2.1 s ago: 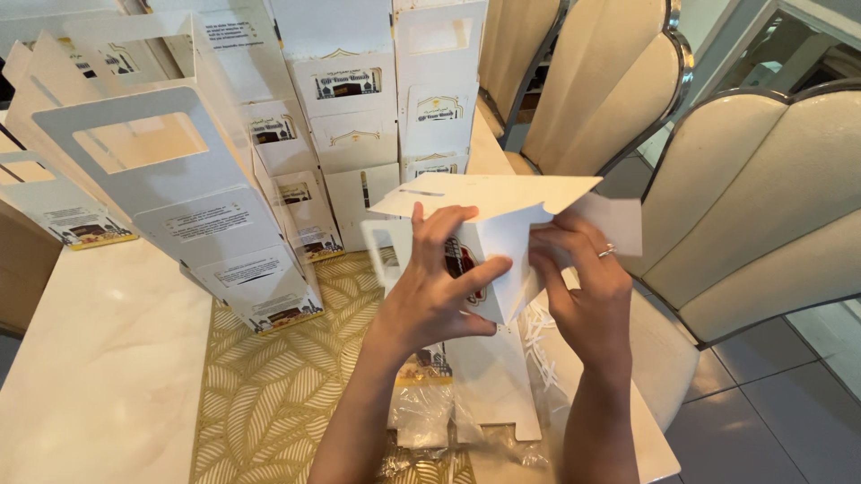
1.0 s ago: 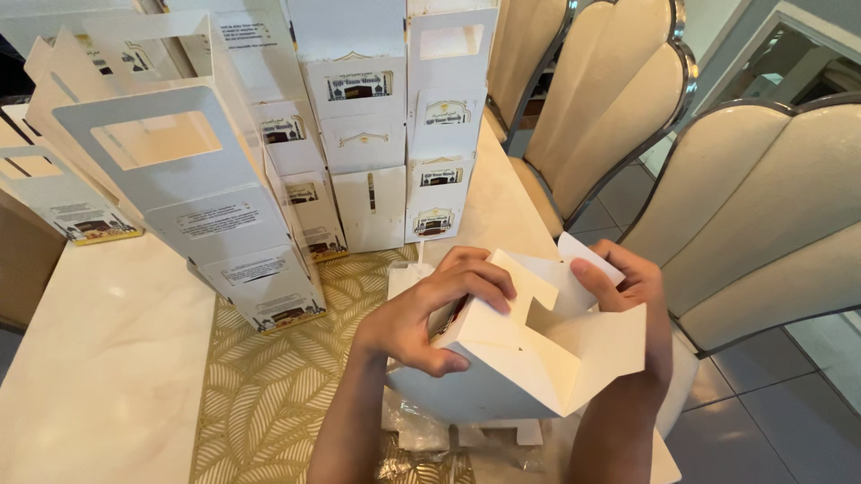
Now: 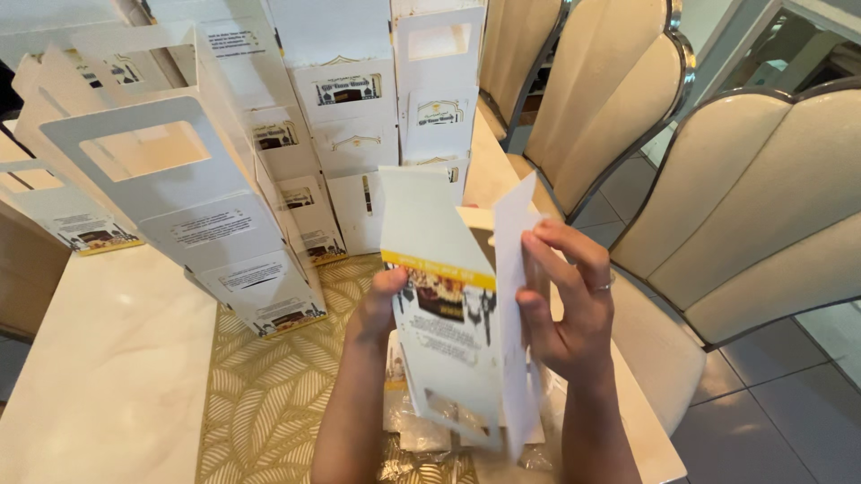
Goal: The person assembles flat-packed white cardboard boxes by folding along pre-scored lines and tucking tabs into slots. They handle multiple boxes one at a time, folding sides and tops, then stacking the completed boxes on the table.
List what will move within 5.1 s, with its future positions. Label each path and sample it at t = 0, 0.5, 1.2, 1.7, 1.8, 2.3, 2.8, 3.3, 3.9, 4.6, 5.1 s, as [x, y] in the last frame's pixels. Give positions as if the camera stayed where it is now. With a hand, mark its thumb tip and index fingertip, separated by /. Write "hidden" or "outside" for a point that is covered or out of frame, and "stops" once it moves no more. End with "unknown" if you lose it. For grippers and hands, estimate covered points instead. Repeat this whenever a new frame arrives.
white cardboard gift box with handle cutouts: [457, 316] [452, 338] [451, 343] [460, 325] [477, 329] [488, 312] [488, 301] [478, 268] [480, 281] stops
left hand: [397, 274]/[455, 245] [408, 288]/[461, 252] [383, 308]/[452, 250] [389, 365]/[437, 255] [416, 395]/[450, 275] [460, 380]/[491, 285] [460, 367]/[484, 272] [475, 313]/[462, 223] [502, 316]/[464, 207] [492, 296]/[475, 243] [472, 294]/[461, 243]
right hand: [520, 285]/[528, 248] [505, 315]/[513, 313] [537, 301]/[549, 307] [541, 306]/[547, 299] [550, 304]/[554, 279] [528, 302]/[530, 290] [514, 299]/[525, 280] [532, 265]/[557, 254] [501, 282]/[502, 281] [512, 268]/[517, 274] [526, 274]/[549, 271]

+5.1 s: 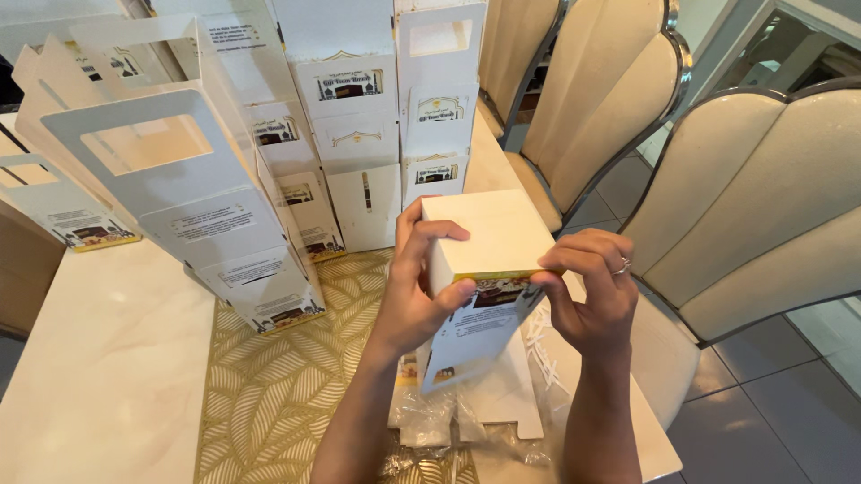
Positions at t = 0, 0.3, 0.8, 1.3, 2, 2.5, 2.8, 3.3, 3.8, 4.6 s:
white cardboard gift box with handle cutouts: [482, 280] [483, 276] [506, 282] [498, 286] [493, 286] [494, 285] [495, 284] [483, 258] [492, 249] [483, 232]
left hand: [473, 287]/[462, 236] [474, 291]/[450, 213] [492, 350]/[513, 267] [495, 356]/[516, 272] [497, 355]/[516, 269] [500, 353]/[516, 263] [502, 351]/[517, 262] [468, 332]/[455, 228] [480, 326]/[473, 237] [484, 324]/[488, 258]
right hand: [527, 267]/[550, 264] [531, 260]/[549, 257] [530, 260]/[533, 253] [528, 268]/[532, 260] [525, 264]/[532, 258] [531, 263]/[537, 257] [533, 264]/[540, 259] [578, 262]/[581, 261] [588, 251]/[576, 236] [536, 265]/[544, 258]

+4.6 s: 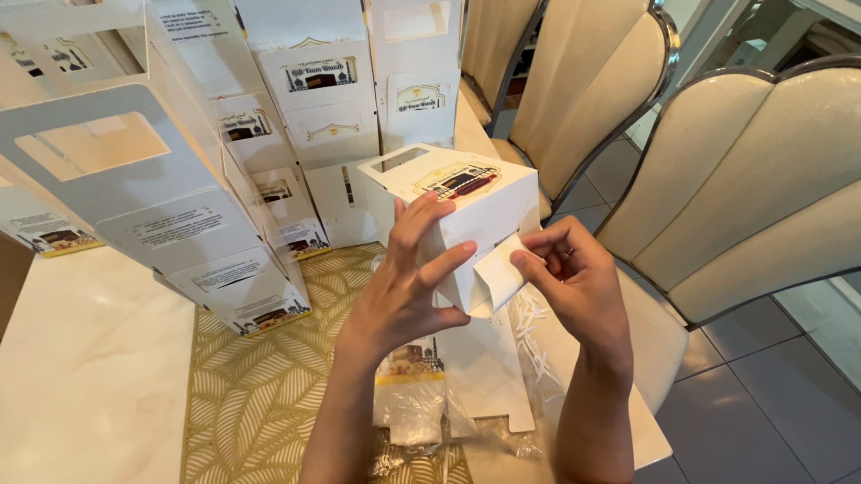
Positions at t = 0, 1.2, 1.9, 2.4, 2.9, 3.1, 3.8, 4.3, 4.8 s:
white cardboard gift box with handle cutouts: [464, 222] [470, 215] [459, 150] [557, 158] [465, 30] outside outside [70, 13] [80, 54]
left hand: [469, 315]/[468, 249] [472, 308]/[474, 249] [328, 221]/[375, 186] [452, 267]/[387, 215] [103, 219]/[84, 165] outside outside outside outside
right hand: [519, 254]/[528, 246] [509, 244]/[552, 205] [629, 239]/[622, 153] [537, 253]/[548, 179] [437, 158]/[449, 75] [275, 23]/outside [100, 58]/outside [85, 92]/outside [79, 89]/outside

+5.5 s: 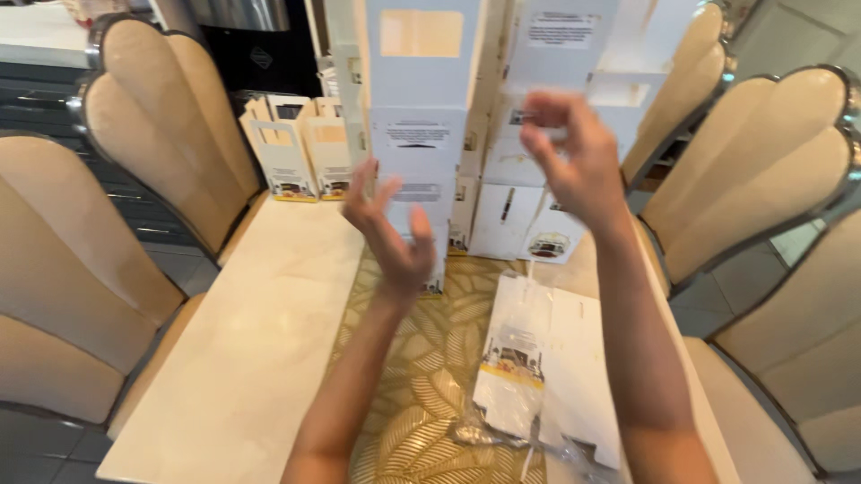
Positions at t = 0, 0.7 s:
left hand: [415, 208]/[395, 179] [584, 366]/[580, 333]
right hand: [526, 136]/[535, 106] [589, 344]/[619, 343]

